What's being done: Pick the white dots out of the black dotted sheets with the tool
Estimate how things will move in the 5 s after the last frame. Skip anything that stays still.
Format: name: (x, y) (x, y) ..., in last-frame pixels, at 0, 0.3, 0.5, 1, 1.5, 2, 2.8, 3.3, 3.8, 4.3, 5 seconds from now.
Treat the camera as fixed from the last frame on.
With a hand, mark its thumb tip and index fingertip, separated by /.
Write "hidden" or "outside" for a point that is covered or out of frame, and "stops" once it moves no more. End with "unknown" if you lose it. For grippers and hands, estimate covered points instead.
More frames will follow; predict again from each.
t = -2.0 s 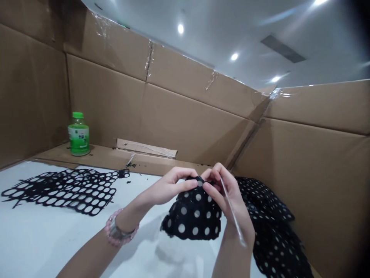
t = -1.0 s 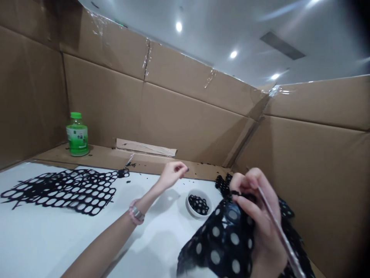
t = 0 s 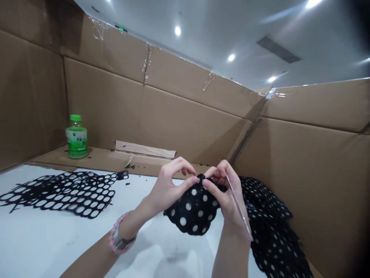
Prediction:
black dotted sheet: (194, 207) (199, 208) (196, 207) (207, 236) (194, 216) (196, 205) (206, 206) (213, 225) (194, 212) (195, 209) (211, 216)
pointed tool in a red and clear sleeve: (238, 205) (241, 207) (234, 199) (247, 225) (248, 215) (238, 206) (246, 207) (255, 222) (232, 212) (221, 215) (249, 222)
small black-rimmed dot: hidden (194, 176) (191, 168) hidden hidden hidden hidden hidden hidden hidden hidden
left hand: (199, 179)/(195, 179) (200, 173)/(193, 187) (190, 161)/(189, 172) (207, 186)/(206, 192) (202, 195)/(197, 192) (199, 184)/(195, 175) (187, 160)/(188, 167) (205, 187)/(207, 190) (202, 183)/(196, 192) (203, 181)/(197, 185) (199, 186)/(198, 187)
right hand: (202, 179)/(220, 182) (203, 179)/(220, 181) (210, 181)/(225, 183) (214, 193)/(227, 195) (212, 187)/(228, 187) (204, 182)/(223, 184) (216, 182)/(231, 187) (218, 187)/(233, 194) (200, 183)/(208, 192) (199, 181)/(201, 191) (216, 186)/(220, 198)

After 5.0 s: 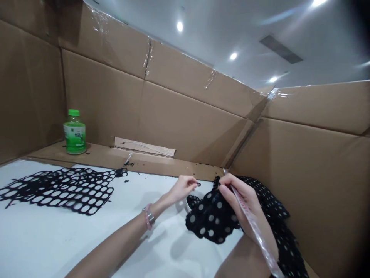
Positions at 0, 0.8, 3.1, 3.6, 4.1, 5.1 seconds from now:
black dotted sheet: (213, 216) (177, 210) (200, 229) (189, 226) (199, 218) (194, 206)
pointed tool in a red and clear sleeve: (252, 223) (250, 184) (244, 210) (235, 203) (232, 199) (237, 197)
left hand: (199, 185)/(198, 186) (197, 184)/(190, 189) (194, 163)/(202, 182) (199, 185)/(190, 195) (203, 183)/(205, 186) (179, 157)/(182, 189)
right hand: (219, 185)/(222, 197) (233, 162)/(227, 168) (213, 196)/(232, 198) (204, 192)/(221, 190) (201, 181)/(219, 184) (212, 185)/(226, 185)

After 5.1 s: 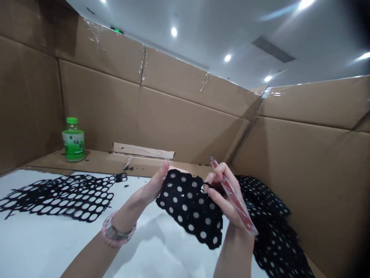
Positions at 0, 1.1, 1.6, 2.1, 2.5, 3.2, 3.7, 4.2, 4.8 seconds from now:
black dotted sheet: (191, 207) (197, 214) (200, 205) (205, 219) (195, 217) (184, 202) (187, 196) (208, 217) (194, 206)
pointed tool in a red and clear sleeve: (232, 195) (229, 197) (225, 192) (235, 205) (230, 202) (221, 193) (218, 188) (241, 198) (227, 193)
left hand: (175, 160)/(180, 190) (202, 189)/(199, 179) (189, 163)/(188, 169) (201, 182)/(205, 184) (194, 186)/(190, 189) (187, 170)/(186, 168) (179, 157)/(178, 163) (200, 189)/(201, 188) (194, 181)/(188, 182)
right hand: (208, 185)/(221, 185) (198, 185)/(217, 186) (206, 182)/(219, 186) (208, 193)/(219, 193) (202, 194)/(215, 194) (193, 175)/(210, 181) (197, 180)/(214, 181) (214, 191)/(227, 187) (206, 199)/(217, 183)

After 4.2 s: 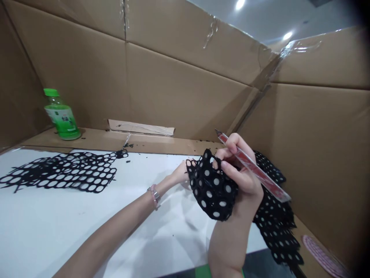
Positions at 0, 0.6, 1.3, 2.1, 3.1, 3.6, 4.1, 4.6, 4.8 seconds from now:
black dotted sheet: (212, 187) (197, 176) (190, 175) (192, 187) (190, 188) (234, 191) (225, 188) (167, 173) (138, 190)
pointed tool in a red and clear sleeve: (253, 167) (237, 162) (235, 170) (240, 162) (243, 169) (296, 173) (280, 166) (231, 164) (186, 180)
left hand: (202, 161)/(202, 160) (197, 151)/(190, 152) (188, 144)/(180, 151) (195, 150)/(199, 152) (194, 154)/(199, 156) (191, 146)/(191, 150) unknown
right hand: (220, 161)/(235, 156) (212, 169)/(224, 152) (186, 158)/(219, 153) (194, 150)/(218, 146) (192, 158)/(217, 150) (249, 167)/(268, 157) (235, 162)/(250, 153) (194, 147)/(207, 152) (164, 159)/(176, 167)

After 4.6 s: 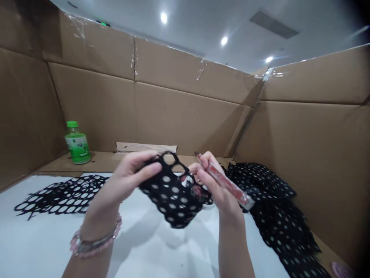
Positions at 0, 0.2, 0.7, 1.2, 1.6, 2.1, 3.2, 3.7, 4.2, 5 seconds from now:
black dotted sheet: (173, 192) (151, 208) (137, 190) (137, 208) (141, 200) (145, 200) (151, 194) (142, 192) (155, 194) (151, 197)
pointed tool in a red and clear sleeve: (225, 181) (190, 198) (205, 168) (169, 172) (186, 173) (197, 183) (197, 174) (191, 225) (195, 169) (196, 178)
left hand: (164, 164)/(164, 170) (131, 162)/(132, 169) (145, 165)/(148, 168) (140, 160)/(141, 171) (141, 160)/(130, 178) (145, 165)/(132, 185) (149, 173)/(143, 180) (147, 175)/(132, 188) (140, 159)/(140, 164) (144, 168)/(138, 175)
right hand: (195, 168)/(206, 171) (171, 179)/(181, 186) (197, 154)/(194, 153) (159, 168)/(159, 175) (168, 169)/(166, 174) (169, 172)/(169, 182) (174, 169)/(171, 181) (162, 184)/(156, 196) (177, 167)/(172, 174) (170, 177)/(164, 183)

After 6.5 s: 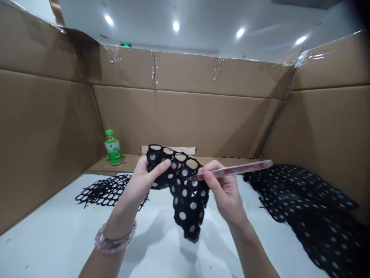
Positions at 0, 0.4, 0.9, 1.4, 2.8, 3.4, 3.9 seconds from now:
black dotted sheet: (184, 188) (191, 202) (195, 212) (185, 211) (181, 204) (187, 202) (187, 198)
pointed tool in a red and clear sleeve: (231, 171) (232, 170) (236, 172) (230, 174) (225, 173) (246, 185) (240, 178)
left hand: (171, 159)/(166, 161) (176, 170)/(187, 164) (189, 196)/(185, 191) (181, 188)/(167, 191) (184, 182)/(177, 186) (183, 180)/(174, 189) (179, 173)/(174, 178)
right hand: (205, 170)/(202, 181) (207, 171)/(204, 183) (208, 177)/(205, 189) (203, 176)/(201, 190) (204, 179)/(200, 188) (200, 180)/(199, 191) (201, 176)/(200, 185)

